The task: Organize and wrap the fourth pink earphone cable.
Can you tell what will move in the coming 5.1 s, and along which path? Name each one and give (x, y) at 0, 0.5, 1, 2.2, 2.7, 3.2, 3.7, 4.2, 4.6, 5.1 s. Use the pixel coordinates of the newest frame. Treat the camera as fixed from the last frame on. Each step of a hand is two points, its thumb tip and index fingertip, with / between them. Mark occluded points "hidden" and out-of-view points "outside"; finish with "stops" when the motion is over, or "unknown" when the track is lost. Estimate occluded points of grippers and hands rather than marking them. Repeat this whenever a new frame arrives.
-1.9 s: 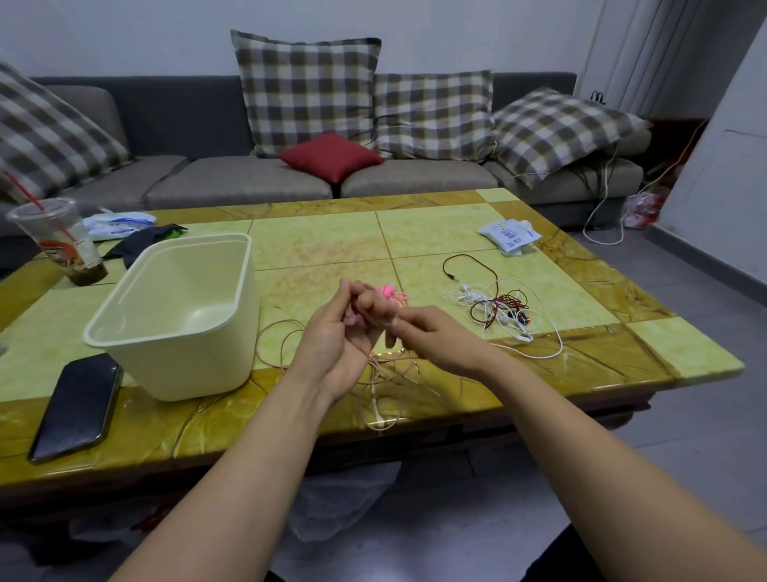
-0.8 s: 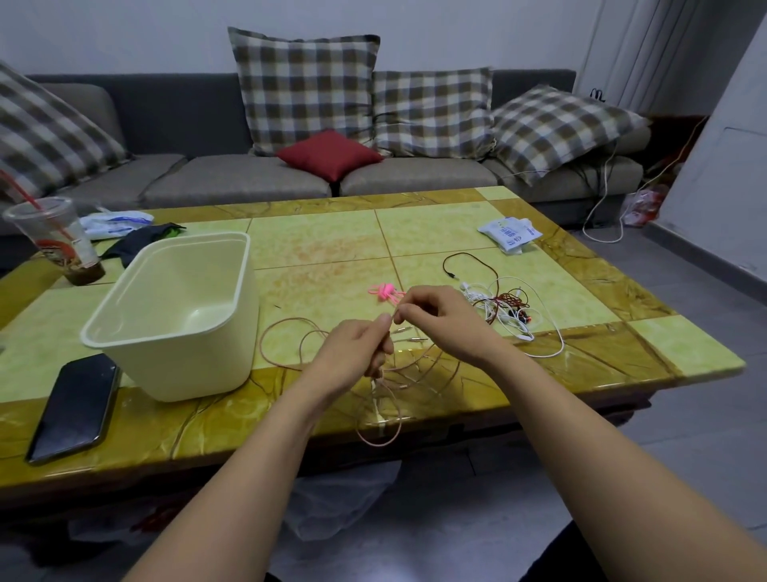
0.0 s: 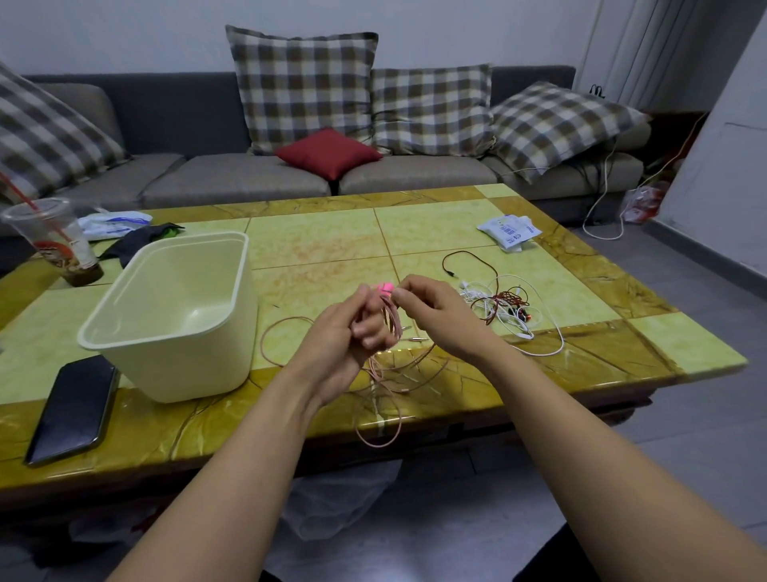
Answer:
pink earphone cable: (381, 354) (388, 367) (384, 366) (392, 340) (377, 337) (351, 324) (344, 326) (380, 357) (360, 308) (359, 322)
left hand: (367, 282)/(381, 307) (383, 313)/(389, 347) (342, 279)/(361, 295) (334, 284)/(347, 307) (299, 308)/(310, 320) (334, 301)/(342, 319) (309, 272)/(329, 279) (367, 334)/(353, 353) (302, 306)/(316, 319) (342, 305)/(343, 329)
right hand: (392, 289)/(396, 310) (397, 314)/(399, 332) (375, 322)/(370, 343) (409, 348)/(394, 351) (414, 338)/(413, 304) (363, 304)/(363, 324) (354, 335)/(344, 352) (386, 333)/(382, 337) (415, 301)/(411, 312) (360, 327)/(356, 339)

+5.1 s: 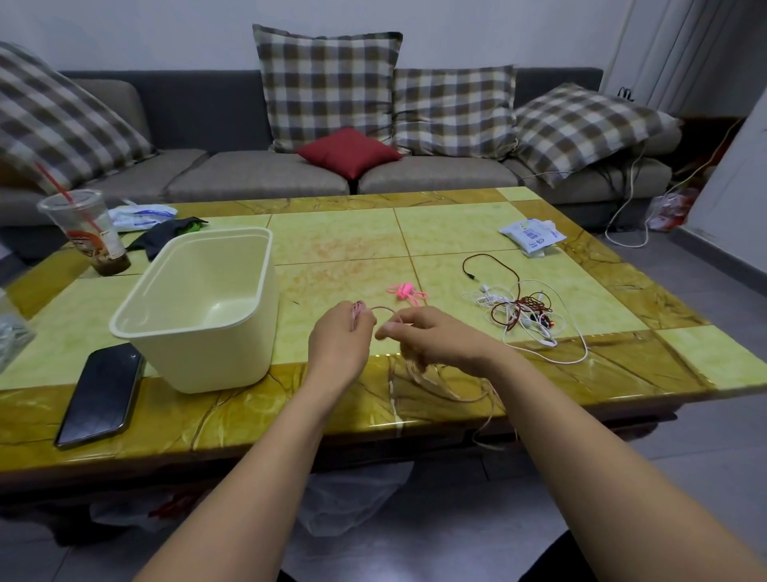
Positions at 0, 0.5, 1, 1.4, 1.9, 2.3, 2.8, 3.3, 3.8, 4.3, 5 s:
pink earphone cable: (381, 322) (371, 317) (408, 366) (381, 325) (402, 334) (404, 308) (392, 305) (385, 324) (374, 311) (404, 327) (396, 332)
left hand: (365, 304)/(365, 329) (351, 275)/(368, 285) (403, 319)/(404, 344) (363, 283)/(377, 293) (392, 326)/(389, 347) (370, 310)/(375, 331) (363, 304)/(368, 322) (380, 292)/(388, 314) (358, 273)/(376, 283) (401, 292)/(414, 329) (392, 308)/(401, 339)
right hand: (382, 327)/(377, 339) (385, 331)/(380, 349) (402, 316)/(405, 335) (402, 321)/(399, 341) (432, 296)/(418, 326) (484, 282)/(470, 284) (457, 299)/(456, 303) (413, 289)/(413, 311) (391, 322)/(383, 343) (417, 289)/(414, 307) (407, 317)/(405, 338)

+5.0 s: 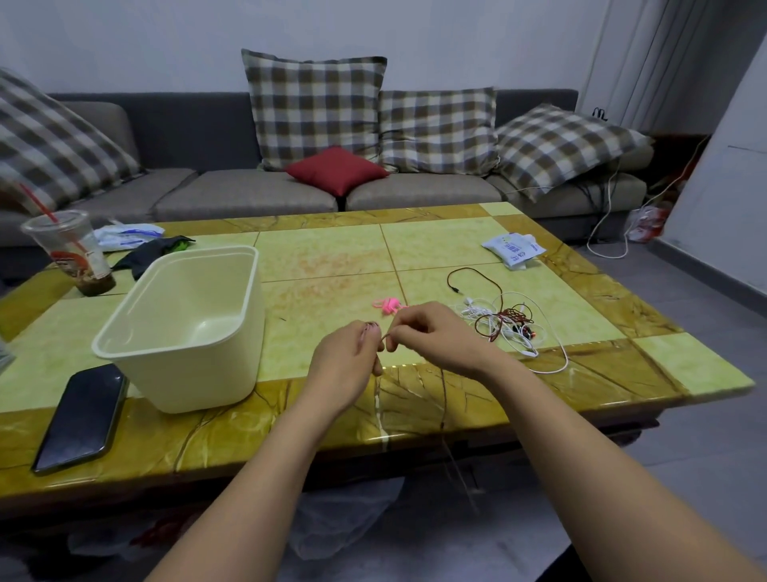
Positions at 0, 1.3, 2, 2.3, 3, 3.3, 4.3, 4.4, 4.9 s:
pink earphone cable: (379, 346) (390, 341) (388, 367) (385, 363) (382, 338) (373, 328) (377, 319) (380, 320) (380, 337)
left hand: (375, 322)/(384, 352) (378, 308)/(391, 334) (396, 326)/(410, 347) (387, 322)/(402, 349) (372, 306)/(384, 325) (361, 299)/(383, 316) (353, 289)/(384, 313) (365, 289)/(390, 310) (374, 299)/(381, 334)
right hand: (389, 331)/(388, 351) (404, 323)/(381, 320) (399, 350)/(398, 363) (388, 339)/(391, 354) (386, 323)/(381, 333) (376, 314)/(369, 318) (380, 303)/(373, 317) (380, 303)/(372, 316) (375, 321)/(379, 337)

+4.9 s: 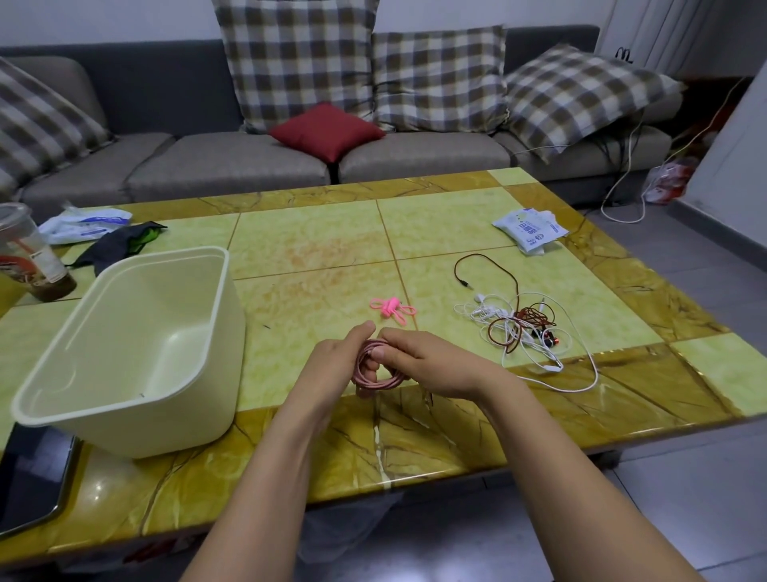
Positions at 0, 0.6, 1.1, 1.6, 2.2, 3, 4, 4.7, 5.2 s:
pink earphone cable: (378, 366) (374, 357) (363, 346) (358, 342) (358, 329) (388, 360) (387, 374) (385, 372) (375, 354)
left hand: (370, 319)/(379, 364) (362, 315)/(370, 355) (337, 305)/(352, 351) (326, 308)/(351, 350) (321, 312)/(347, 330) (386, 344)/(404, 307) (393, 372)/(400, 380) (400, 358)/(387, 383) (377, 331)/(381, 347)
right hand: (371, 346)/(376, 364) (372, 331)/(379, 350) (381, 350)/(371, 383) (362, 363)/(339, 374) (367, 332)/(333, 341) (390, 348)/(398, 343) (387, 358)/(401, 361) (391, 352)/(398, 358) (379, 337)/(387, 341)

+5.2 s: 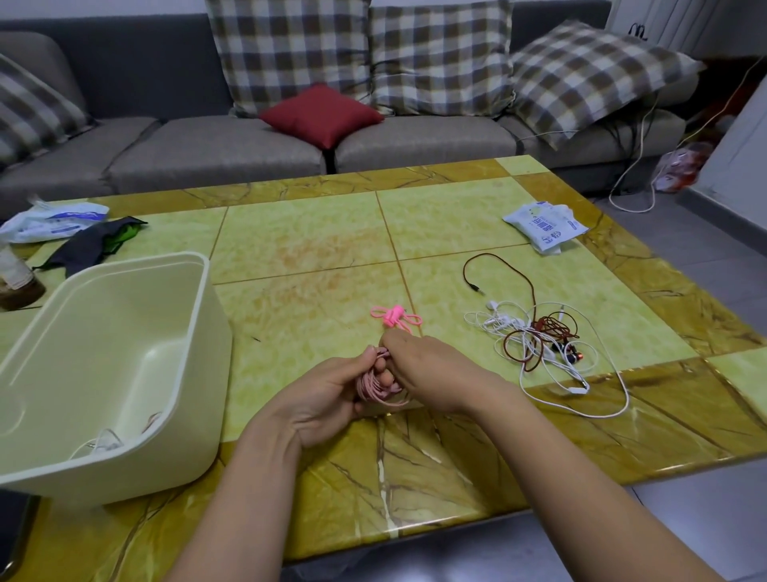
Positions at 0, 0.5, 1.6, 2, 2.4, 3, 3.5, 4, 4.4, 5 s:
pink earphone cable: (379, 378) (367, 358) (360, 370) (369, 383) (369, 372) (362, 369) (377, 370) (358, 360) (360, 360) (371, 364)
bunch of pink cable ties: (394, 317) (394, 317) (389, 360) (394, 362) (398, 361) (437, 356) stops
single pink cable tie: hidden hidden (393, 379) (387, 373) (385, 376) (374, 372) (387, 346) (398, 386) (402, 396) (397, 357)
left hand: (381, 352)/(386, 372) (356, 326)/(366, 351) (343, 335)/(356, 364) (388, 341)/(392, 370) (390, 355)/(391, 373) (378, 346)/(380, 361) (380, 337)/(388, 348) (377, 333)/(380, 348) (382, 336)/(382, 354) (388, 341)/(390, 353)
right hand: (383, 356)/(391, 360) (393, 335)/(382, 325) (385, 361)/(376, 348) (381, 367)/(379, 352) (386, 364)/(382, 349) (410, 342)/(408, 306) (394, 340)/(405, 338) (379, 359)/(379, 355) (379, 373)/(379, 371) (384, 354)/(387, 353)

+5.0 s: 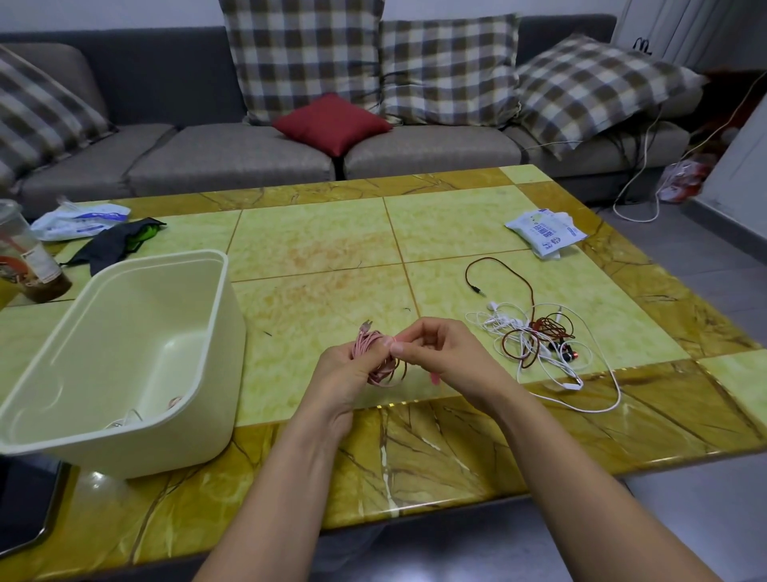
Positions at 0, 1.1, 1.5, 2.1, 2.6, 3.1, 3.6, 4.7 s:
pink earphone cable: (376, 355) (374, 363) (377, 360) (409, 388) (403, 394) (404, 386) (411, 387) (418, 392)
single pink cable tie: (400, 349) (405, 355) (403, 354) (406, 367) (407, 374) (409, 378) (410, 380) (405, 360)
left hand: (392, 334)/(394, 346) (397, 348)/(392, 362) (404, 347)/(393, 370) (410, 370)/(411, 402) (397, 366)/(401, 393) (399, 360)/(401, 358) (402, 361)/(402, 371) (423, 353)/(398, 389)
right hand: (389, 346)/(391, 346) (392, 354)/(395, 349) (396, 351)/(404, 360) (403, 350)/(393, 348) (407, 383)/(399, 371) (414, 381)/(407, 362) (410, 380)/(414, 388) (401, 368)/(401, 392)

